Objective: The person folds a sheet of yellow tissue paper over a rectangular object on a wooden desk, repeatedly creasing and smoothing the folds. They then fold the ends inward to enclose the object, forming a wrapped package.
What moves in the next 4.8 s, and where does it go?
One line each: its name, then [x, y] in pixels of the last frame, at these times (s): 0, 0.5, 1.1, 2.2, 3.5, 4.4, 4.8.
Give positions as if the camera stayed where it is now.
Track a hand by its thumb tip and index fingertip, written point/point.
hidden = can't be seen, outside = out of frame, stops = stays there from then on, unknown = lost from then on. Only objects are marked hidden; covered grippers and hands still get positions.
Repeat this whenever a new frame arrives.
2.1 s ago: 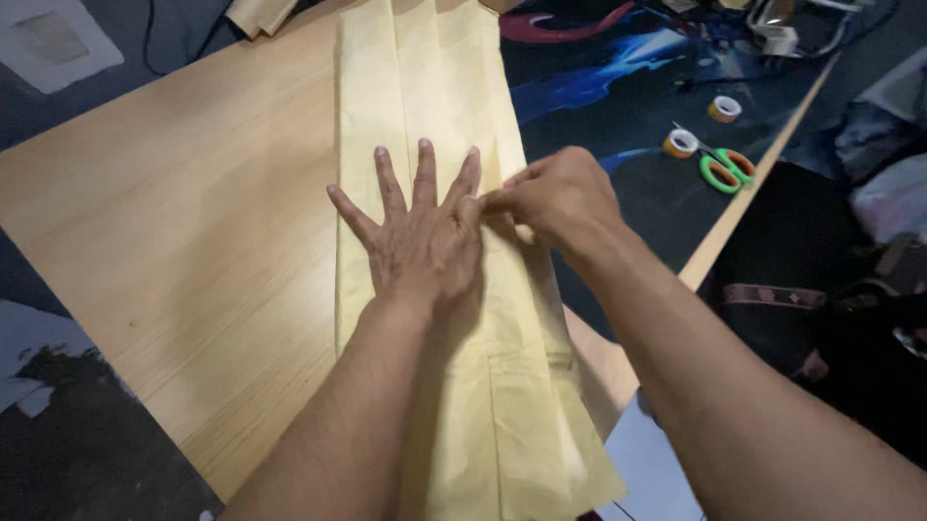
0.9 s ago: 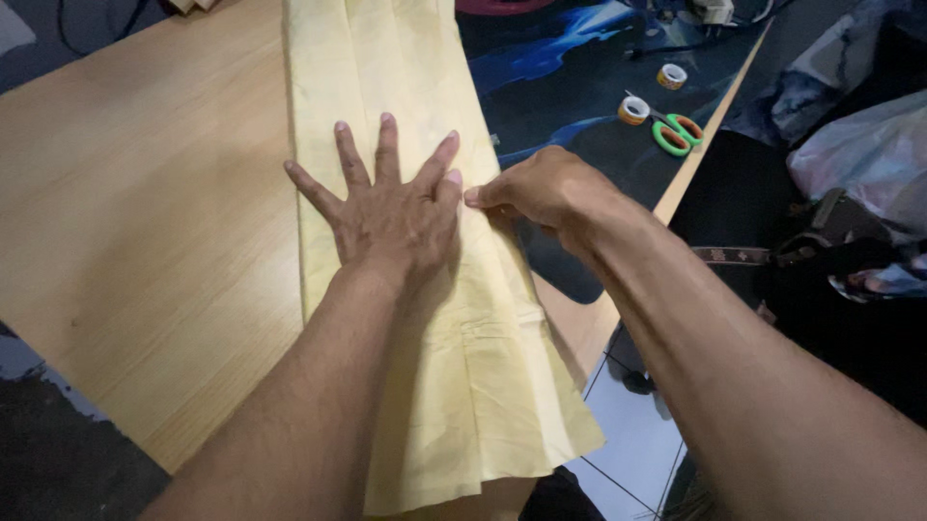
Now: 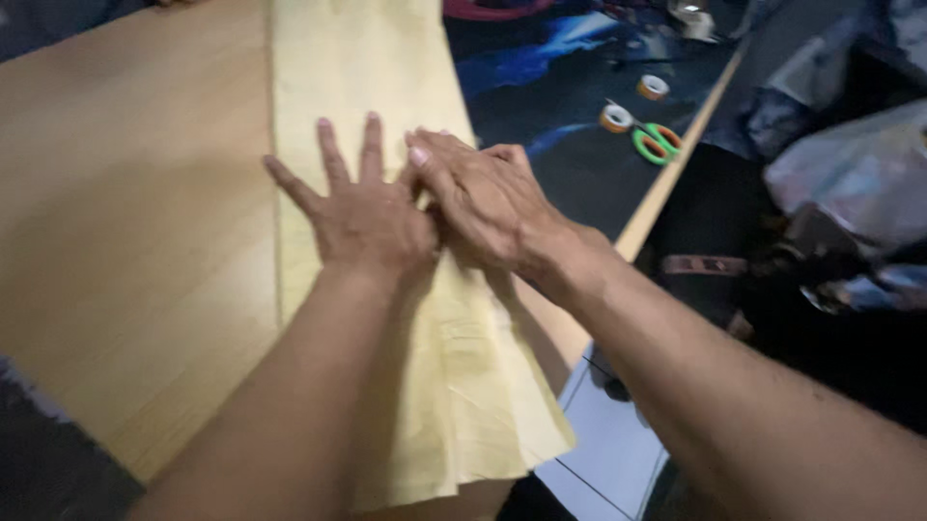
long box wrapped in yellow tissue paper: [388, 195] [392, 216] [382, 208] [350, 276] [215, 248] [279, 240] [258, 241]
left hand: [439, 198]/[416, 147] [453, 198]/[400, 109] [464, 212]/[383, 116] [426, 259]/[399, 132] [444, 123]/[385, 96] [437, 144]/[393, 136] [443, 140]/[405, 133]
right hand: [425, 153]/[415, 143] [406, 97]/[406, 65] [345, 119]/[322, 97] [364, 77]/[384, 63] [428, 107]/[434, 139] [451, 95]/[451, 120] [437, 112]/[437, 113]

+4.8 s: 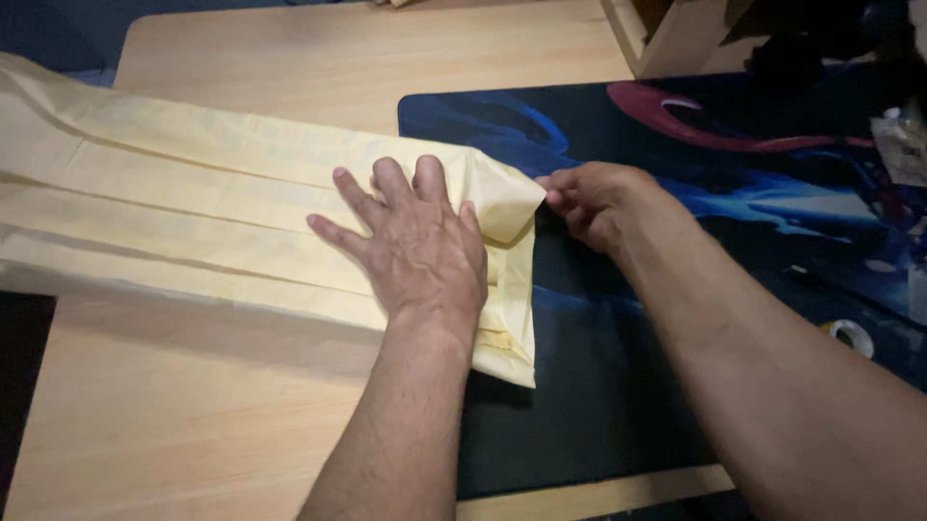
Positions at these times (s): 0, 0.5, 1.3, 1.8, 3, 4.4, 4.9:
long box wrapped in yellow tissue paper: [253, 217] [262, 212] [264, 217] [254, 211] [281, 213] [291, 225] [294, 215]
left hand: [465, 213]/[426, 187] [468, 212]/[429, 186] [474, 219]/[432, 186] [465, 207]/[431, 197] [488, 262]/[479, 170] [500, 320]/[472, 170] [478, 320]/[474, 167]
right hand: [543, 182]/[544, 182] [536, 198]/[532, 177] [537, 184]/[519, 167] [501, 203]/[482, 167] [550, 253]/[521, 247] [500, 340]/[487, 320] [543, 271]/[526, 247]

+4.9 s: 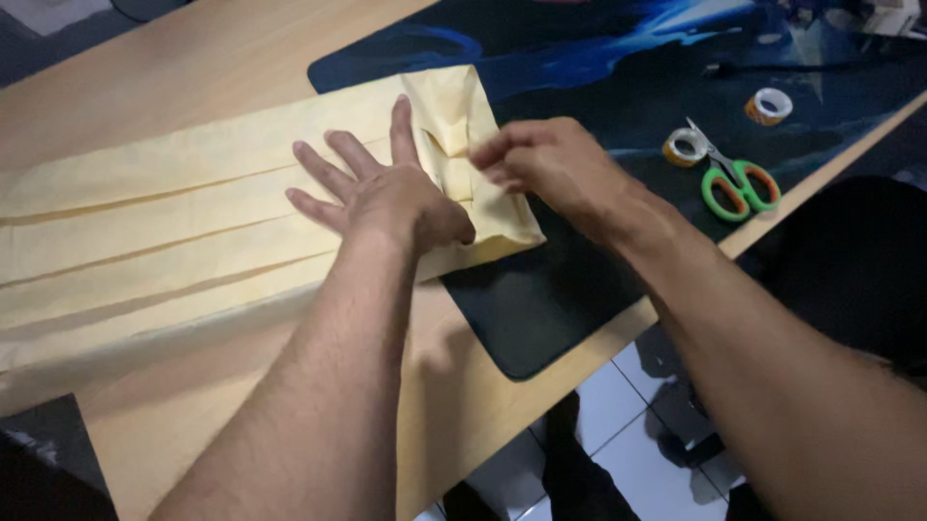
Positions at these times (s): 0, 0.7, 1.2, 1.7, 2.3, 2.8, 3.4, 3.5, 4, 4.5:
long box wrapped in yellow tissue paper: [239, 214] [220, 234] [201, 242] [221, 237] [221, 238] [224, 232] [238, 229] stops
left hand: [456, 242]/[392, 104] [465, 199]/[403, 113] [408, 189]/[373, 137] [420, 203]/[416, 178] [426, 207]/[416, 203] [429, 209]/[415, 172] [433, 188]/[437, 141] [446, 173]/[403, 102] [436, 155]/[371, 105] [431, 168]/[370, 105]
right hand: [494, 174]/[470, 162] [441, 172]/[406, 161] [424, 120]/[436, 98] [423, 133]/[430, 116] [442, 130]/[448, 116] [483, 173]/[495, 182] [467, 165]/[465, 165] [464, 163]/[454, 164] [444, 164]/[432, 171] [517, 182]/[518, 172]

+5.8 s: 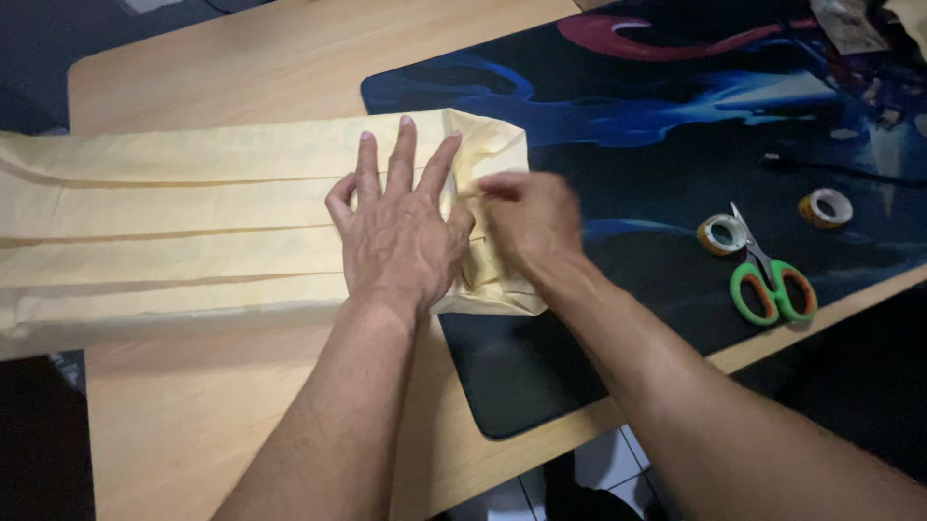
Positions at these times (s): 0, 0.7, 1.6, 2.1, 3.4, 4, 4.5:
long box wrapped in yellow tissue paper: [246, 224] [248, 223] [252, 222] [248, 218] [250, 202] stops
left hand: [460, 214]/[456, 136] [461, 215]/[448, 135] [460, 224]/[447, 178] [461, 262]/[440, 166] [457, 192]/[442, 173] [461, 194]/[444, 164] [464, 188]/[449, 158]
right hand: [493, 212]/[486, 190] [478, 141]/[505, 105] [469, 160]/[475, 138] [463, 158]/[481, 143] [467, 196]/[458, 182] [478, 168]/[450, 141] [460, 240]/[450, 196]

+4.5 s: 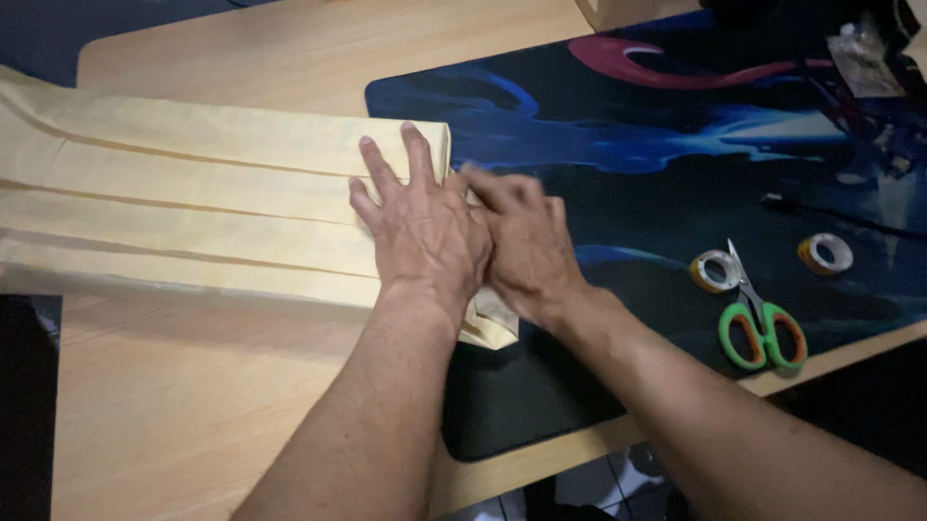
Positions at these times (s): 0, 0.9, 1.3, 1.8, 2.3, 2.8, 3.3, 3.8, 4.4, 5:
long box wrapped in yellow tissue paper: [249, 203] [256, 201] [252, 205] [270, 198] [268, 204] stops
left hand: [471, 205]/[459, 173] [452, 208]/[463, 183] [450, 201]/[459, 187] [467, 219]/[457, 145] [474, 215]/[469, 146] [477, 212]/[475, 144] [474, 202]/[473, 143] [475, 200]/[477, 146] [471, 193]/[468, 138] [466, 192]/[461, 135]
right hand: [463, 256]/[457, 211] [506, 223]/[517, 213] [515, 221]/[525, 221] [548, 194]/[554, 192] [537, 174]/[540, 174] [502, 244]/[508, 264] [538, 246]/[539, 252] [539, 180]/[530, 186] [592, 220]/[574, 226] [584, 175]/[490, 211]

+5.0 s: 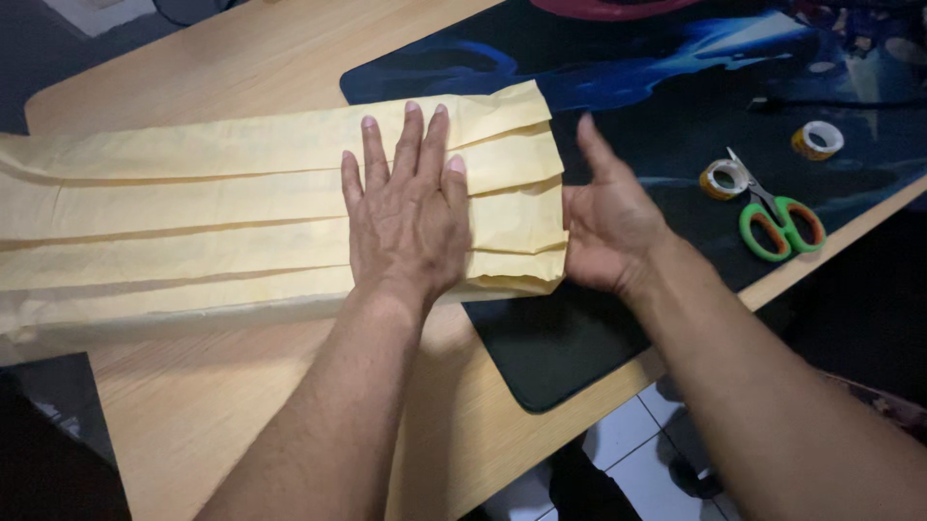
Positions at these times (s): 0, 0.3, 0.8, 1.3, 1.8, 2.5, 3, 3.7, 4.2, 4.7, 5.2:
long box wrapped in yellow tissue paper: [258, 217] [248, 212] [245, 244] [269, 292] [289, 246] [416, 262] [363, 293] [387, 264] [408, 260] [409, 250] [408, 251]
left hand: [456, 165]/[438, 110] [442, 151]/[427, 109] [163, 250]/[108, 261] [88, 342]/[164, 271] [100, 87]/[171, 117] [583, 273]/[514, 157] [528, 273]/[494, 186] [398, 217]/[294, 176] [552, 96]/[522, 47] [573, 122]/[554, 57] [593, 133]/[554, 94]
right hand: [568, 126]/[482, 181] [568, 3]/[559, 7] [294, 148]/[287, 102] [225, 190]/[301, 171] [216, 80]/[200, 158] [604, 237]/[490, 209] [579, 240]/[554, 311] [440, 191]/[420, 140] [556, 94]/[523, 77] [569, 116]/[551, 107] [617, 107]/[607, 90]

